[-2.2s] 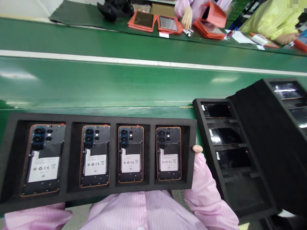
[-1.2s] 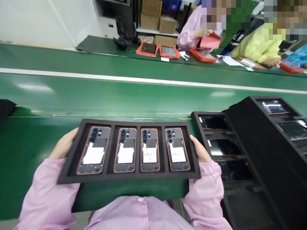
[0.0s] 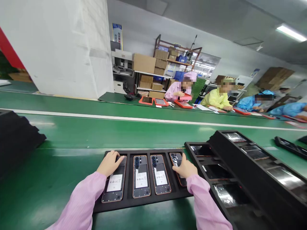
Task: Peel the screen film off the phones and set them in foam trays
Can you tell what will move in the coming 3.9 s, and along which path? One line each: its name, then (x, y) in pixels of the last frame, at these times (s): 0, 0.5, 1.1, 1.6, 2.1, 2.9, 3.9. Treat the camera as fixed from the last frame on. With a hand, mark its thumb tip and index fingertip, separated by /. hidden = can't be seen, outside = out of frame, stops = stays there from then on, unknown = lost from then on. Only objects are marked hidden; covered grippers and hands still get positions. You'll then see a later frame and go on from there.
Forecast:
orange-edged phone: (115, 180) (115, 176) (116, 175) (116, 179) (141, 175) (144, 172) (143, 169)
orange-edged phone: (141, 176) (141, 176) (141, 176) (141, 176) (140, 176) (139, 175) (139, 168)
orange-edged phone: (160, 174) (160, 174) (160, 174) (153, 167) (166, 165) (160, 173) (148, 171)
orange-edged phone: (179, 169) (159, 171) (159, 170) (156, 167) (170, 163) (165, 172) (151, 172)
left hand: (123, 156)/(120, 158) (118, 155)/(123, 157) (118, 155)/(126, 152) (118, 162)/(126, 156) (141, 155)/(142, 159) (144, 165)/(144, 159) (146, 183)/(143, 156)
right hand: (175, 168)/(184, 155) (156, 173)/(166, 158) (150, 163)/(164, 155) (149, 157)/(157, 148) (166, 153)/(157, 159) (158, 163)/(154, 153) (135, 186)/(156, 154)

